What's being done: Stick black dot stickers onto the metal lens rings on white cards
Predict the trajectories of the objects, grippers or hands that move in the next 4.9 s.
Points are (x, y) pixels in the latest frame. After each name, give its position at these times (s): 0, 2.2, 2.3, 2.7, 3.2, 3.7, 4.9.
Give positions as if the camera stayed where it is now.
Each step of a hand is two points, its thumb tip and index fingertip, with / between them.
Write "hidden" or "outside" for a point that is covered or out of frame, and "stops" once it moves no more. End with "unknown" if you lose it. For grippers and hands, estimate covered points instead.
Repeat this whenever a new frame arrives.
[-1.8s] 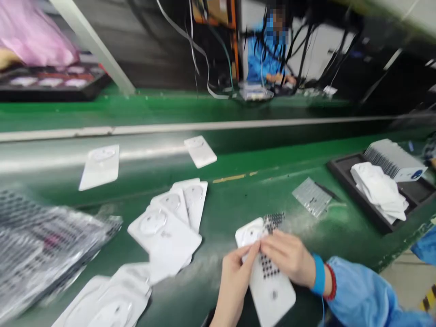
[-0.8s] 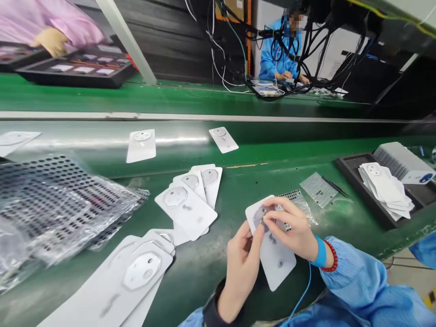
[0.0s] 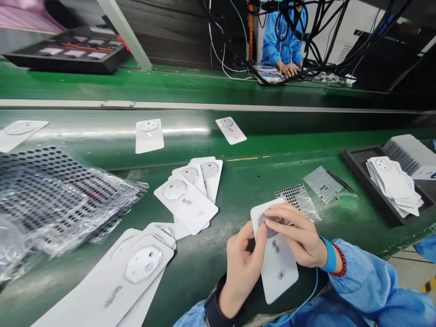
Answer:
white card with lens ring: (275, 250) (388, 171) (401, 181) hidden hidden hidden hidden
white card with lens ring: (231, 130) (231, 130) (231, 130) (250, 126) (241, 152) (261, 228) hidden
right hand: (289, 232)/(265, 227) (392, 164)/(396, 160) (360, 164)/(364, 156) (252, 136)/(257, 131) (258, 166)/(258, 164) (289, 216)/(283, 214) (382, 189)/(369, 182)

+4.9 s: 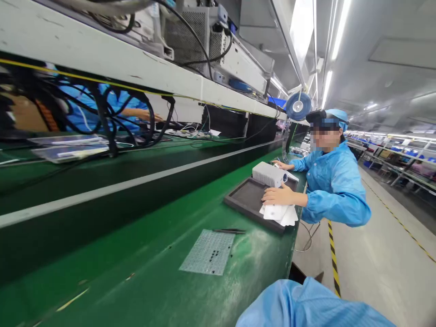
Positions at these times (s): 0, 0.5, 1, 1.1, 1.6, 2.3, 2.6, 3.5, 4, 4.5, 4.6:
right hand: (244, 233)/(237, 229) outside outside outside outside outside outside outside outside outside outside

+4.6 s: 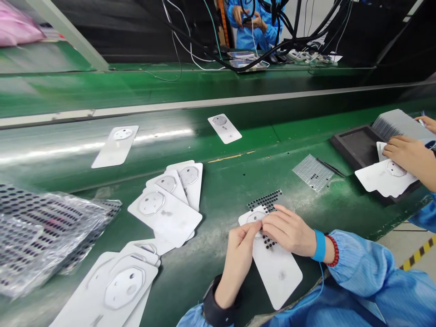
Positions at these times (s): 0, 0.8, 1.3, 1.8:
clear sheet of black dot stickers: (268, 216) (295, 210) stops
white card with lens ring: (272, 257) (262, 237) (264, 241) (256, 246)
left hand: (263, 220)/(261, 240) (258, 228)/(261, 223) (256, 227)/(260, 232) (250, 222)/(253, 219)
right hand: (265, 229)/(263, 232) (260, 216)/(256, 223) (265, 222)/(252, 225) (264, 222)/(258, 199)

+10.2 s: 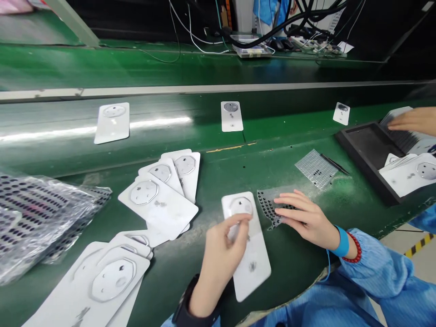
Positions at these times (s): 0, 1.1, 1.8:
clear sheet of black dot stickers: (275, 206) (267, 208) (294, 208)
white card with lens ring: (247, 245) (260, 240) (261, 241)
left hand: (247, 219)/(252, 225) (259, 213)/(261, 223) (260, 225)/(264, 216)
right hand: (284, 218)/(274, 215) (269, 222)/(267, 226) (261, 216)/(255, 223)

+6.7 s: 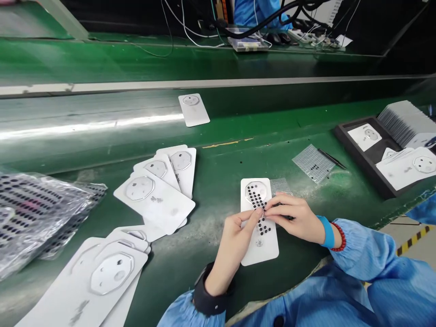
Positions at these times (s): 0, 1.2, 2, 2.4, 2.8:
clear sheet of black dot stickers: (266, 205) (277, 202) (274, 206) (272, 207) (276, 193)
white card with lens ring: (259, 221) (254, 225) (245, 235) (228, 224) (254, 237)
left hand: (267, 212)/(270, 218) (254, 219)/(256, 215) (248, 215)/(246, 214) (232, 211)/(228, 208) (250, 214)/(255, 223)
right hand: (269, 216)/(265, 220) (261, 206)/(258, 212) (267, 216)/(264, 186) (267, 222)/(262, 199) (286, 210)/(277, 205)

